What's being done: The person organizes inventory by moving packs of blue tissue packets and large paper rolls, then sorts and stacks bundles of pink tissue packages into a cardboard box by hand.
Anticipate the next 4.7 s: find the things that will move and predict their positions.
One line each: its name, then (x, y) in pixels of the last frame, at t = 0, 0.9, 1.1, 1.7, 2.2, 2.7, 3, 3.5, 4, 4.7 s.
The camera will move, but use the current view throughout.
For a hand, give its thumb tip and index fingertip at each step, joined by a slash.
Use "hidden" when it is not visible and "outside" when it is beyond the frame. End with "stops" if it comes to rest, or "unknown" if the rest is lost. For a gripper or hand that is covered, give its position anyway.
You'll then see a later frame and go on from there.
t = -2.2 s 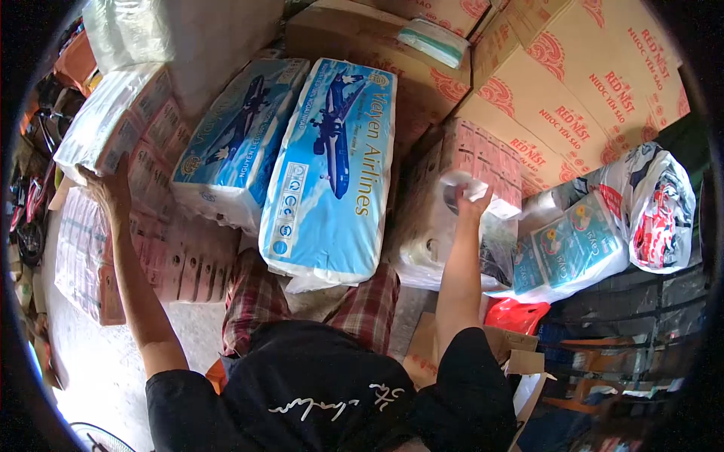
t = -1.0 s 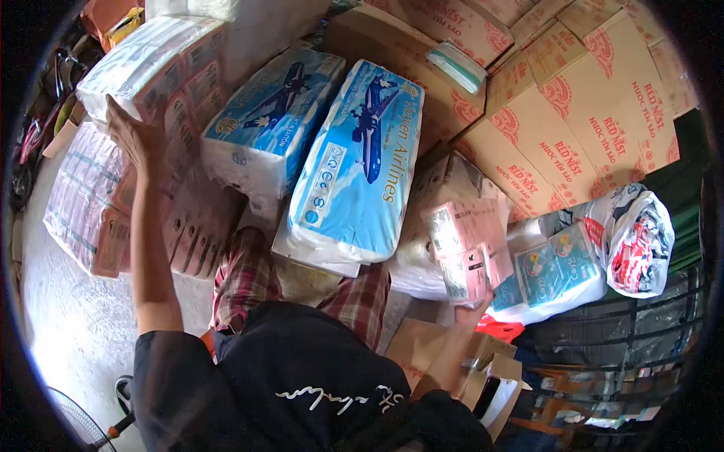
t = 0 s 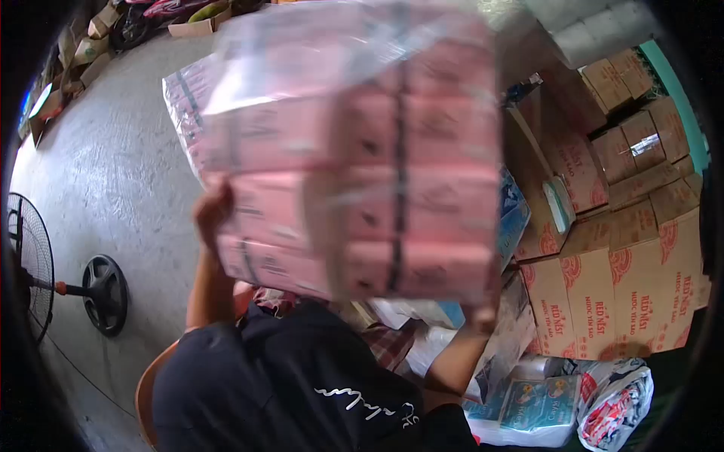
pink tissue bundle: (351, 158) (247, 93) (254, 101) stops
blue airplane-print paper roll pack: (511, 215) (511, 215) (511, 215) (495, 257) (498, 271) (500, 288) (508, 306) (520, 335) (527, 320) (549, 287)
left hand: (200, 191)/(211, 183) (172, 72)/(172, 76) (165, 88)/(162, 76) (428, 252)/(420, 235) (455, 272)/(445, 243) (444, 325)/(456, 270) (436, 343)/(476, 298) (448, 293)/(467, 271) (442, 290)/(452, 273) (443, 285)/(455, 269)
right hand: (475, 305)/(479, 234) (440, 263)/(452, 238) (472, 269)/(487, 256) (480, 305)/(481, 292) (500, 310)/(485, 289) (495, 318)/(480, 303) (489, 339)/(480, 324) (514, 359)/(514, 348) (530, 325)/(520, 316) (552, 275)/(560, 284)

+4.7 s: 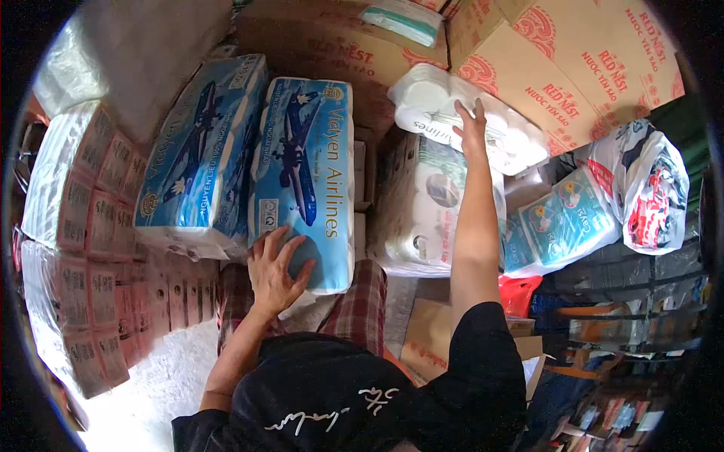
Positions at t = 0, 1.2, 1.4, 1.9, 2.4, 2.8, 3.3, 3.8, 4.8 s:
blue airplane-print paper roll pack: (303, 181) (302, 206) (310, 233) (376, 244) (460, 229) (471, 181) (473, 143) (467, 144) (474, 133)
blue airplane-print paper roll pack: hidden hidden hidden (298, 217) (298, 217) (298, 217) (298, 217) (298, 217) (300, 251)
left hand: (308, 263)/(301, 238) (286, 284)/(258, 257) (293, 311)/(263, 276) (299, 354)/(284, 313) (296, 257)/(283, 235) (298, 261)/(288, 246) (295, 258)/(288, 244) (288, 266)/(273, 248) (300, 295)/(288, 264)
right hand: (456, 104)/(479, 101) (353, 217)/(335, 208) (374, 226)/(344, 220) (426, 265)/(402, 244) (495, 255)/(482, 235) (495, 173)/(478, 169) (469, 126)/(461, 134) (466, 125)/(462, 136) (377, 222)/(347, 226)

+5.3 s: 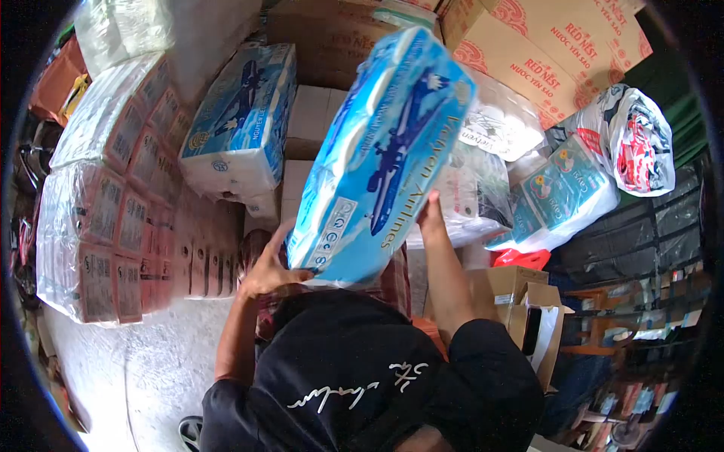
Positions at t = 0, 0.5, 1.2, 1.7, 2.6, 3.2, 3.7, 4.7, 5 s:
blue airplane-print paper roll pack: (379, 158) (456, 192) (477, 135) (476, 121) stops
blue airplane-print paper roll pack: (240, 111) (240, 111) (240, 111) (240, 111) (237, 113) (239, 147) (261, 172) (482, 200) (488, 153)
left hand: (315, 280)/(301, 219) (356, 201)/(342, 171) (323, 248)/(320, 225) (318, 249)/(316, 231) (185, 167)/(197, 164) (207, 203)/(215, 191) (232, 261)/(208, 244) (416, 159)/(428, 169) (402, 133)/(418, 148)
right hand: (432, 190)/(408, 180) (495, 221)/(484, 205) (506, 143)/(499, 147) (475, 115)/(470, 120) (307, 136)/(301, 147) (266, 216)/(291, 183) (320, 136)/(299, 143) (507, 214)/(496, 211) (502, 171)/(490, 173)

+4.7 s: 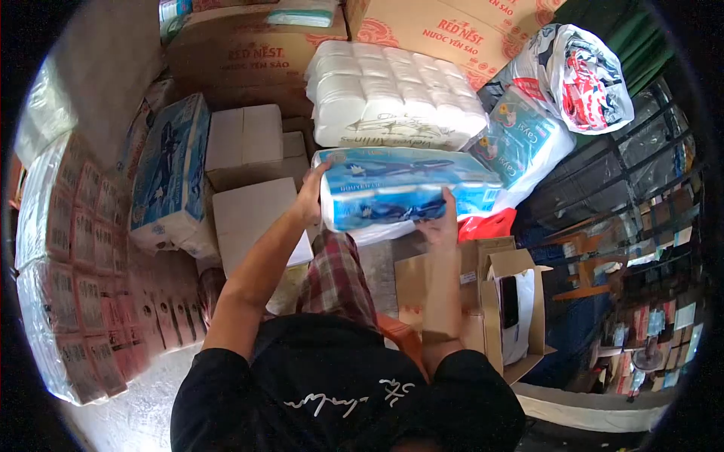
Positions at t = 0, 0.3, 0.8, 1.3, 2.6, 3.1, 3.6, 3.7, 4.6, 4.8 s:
blue airplane-print paper roll pack: (407, 186) (404, 134) (396, 131) (384, 123) stops
blue airplane-print paper roll pack: (156, 172) (156, 172) (156, 172) (156, 172) (163, 179) (184, 220) (332, 212) (364, 223) (408, 171) (412, 171)
left hand: (329, 161)/(347, 167) (312, 137)/(335, 146) (313, 160)/(326, 177) (167, 257)/(185, 249) (147, 252)/(161, 238) (170, 324)/(184, 304) (200, 292)/(224, 275) (223, 261)/(246, 252) (319, 167)/(343, 181) (327, 173)/(347, 184)
right hand: (445, 192)/(434, 190) (428, 148)/(418, 152) (421, 145)/(406, 150) (400, 167)/(400, 171) (286, 213)/(281, 213) (203, 195)/(189, 209) (375, 239)/(363, 229) (410, 242)/(393, 235) (434, 173)/(423, 180) (433, 169)/(420, 176)

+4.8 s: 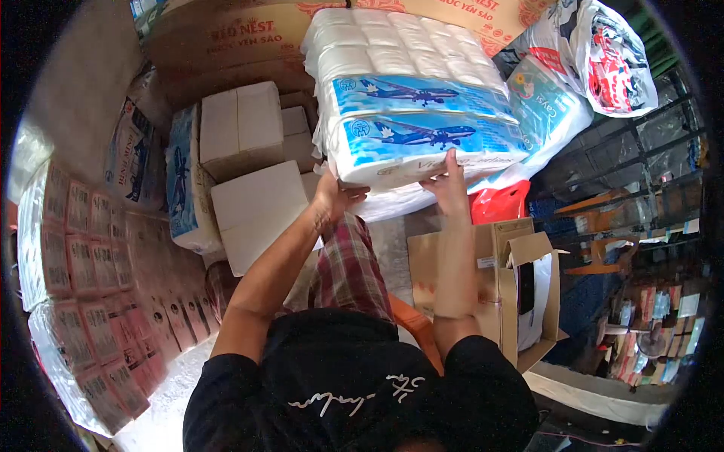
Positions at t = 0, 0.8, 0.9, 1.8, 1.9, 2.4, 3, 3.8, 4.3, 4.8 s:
blue airplane-print paper roll pack: (427, 147) (373, 148) stops
blue airplane-print paper roll pack: (189, 179) (189, 179) (181, 181) (191, 223) (190, 218) (188, 219) (241, 155) (462, 83) (454, 81) (458, 70)
left hand: (334, 158)/(357, 167) (204, 220)/(161, 212) (202, 220)/(160, 209) (189, 268)/(187, 260) (189, 262)/(191, 254) (176, 266)/(180, 251) (204, 231)/(226, 202) (471, 86)/(426, 57) (462, 170)/(439, 105) (277, 260)/(251, 227)
right hand: (454, 151)/(438, 156) (425, 182)/(423, 185) (384, 205)/(379, 205) (188, 285)/(194, 224) (181, 292)/(187, 225) (189, 293)/(184, 236) (362, 270)/(352, 180) (541, 159)/(527, 143) (533, 152)/(525, 142) (511, 155)/(529, 152)

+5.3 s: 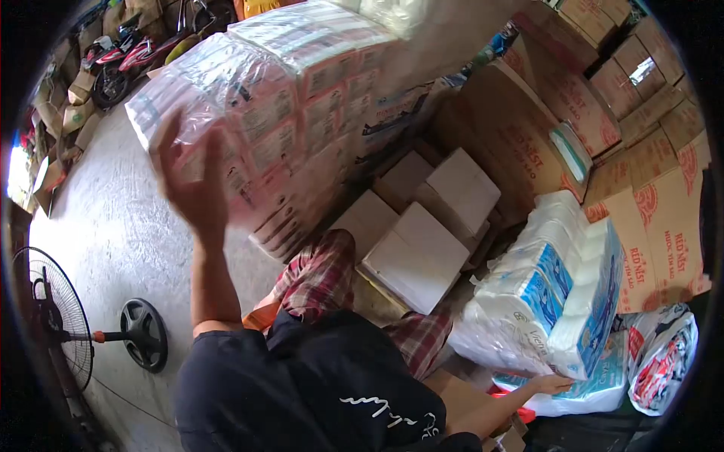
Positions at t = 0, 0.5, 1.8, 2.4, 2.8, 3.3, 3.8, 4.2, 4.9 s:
pink tissue bundle: (215, 107) (209, 120) (208, 132) (420, 226) (472, 188) stops
left hand: (217, 132)/(182, 113) (151, 119)/(155, 114) (125, 194)/(128, 178) (399, 206)/(395, 182) (458, 168)/(450, 151) (447, 182)/(440, 172) (392, 168)/(388, 159) (272, 63)/(274, 74) (303, 35)/(288, 33)
right hand: (572, 381)/(571, 377) (577, 376)/(581, 377) (399, 286)/(408, 243) (447, 275)/(442, 269) (485, 236)/(483, 231) (473, 229)/(472, 229) (459, 236)/(475, 231) (445, 262)/(459, 253) (436, 279)/(443, 269)

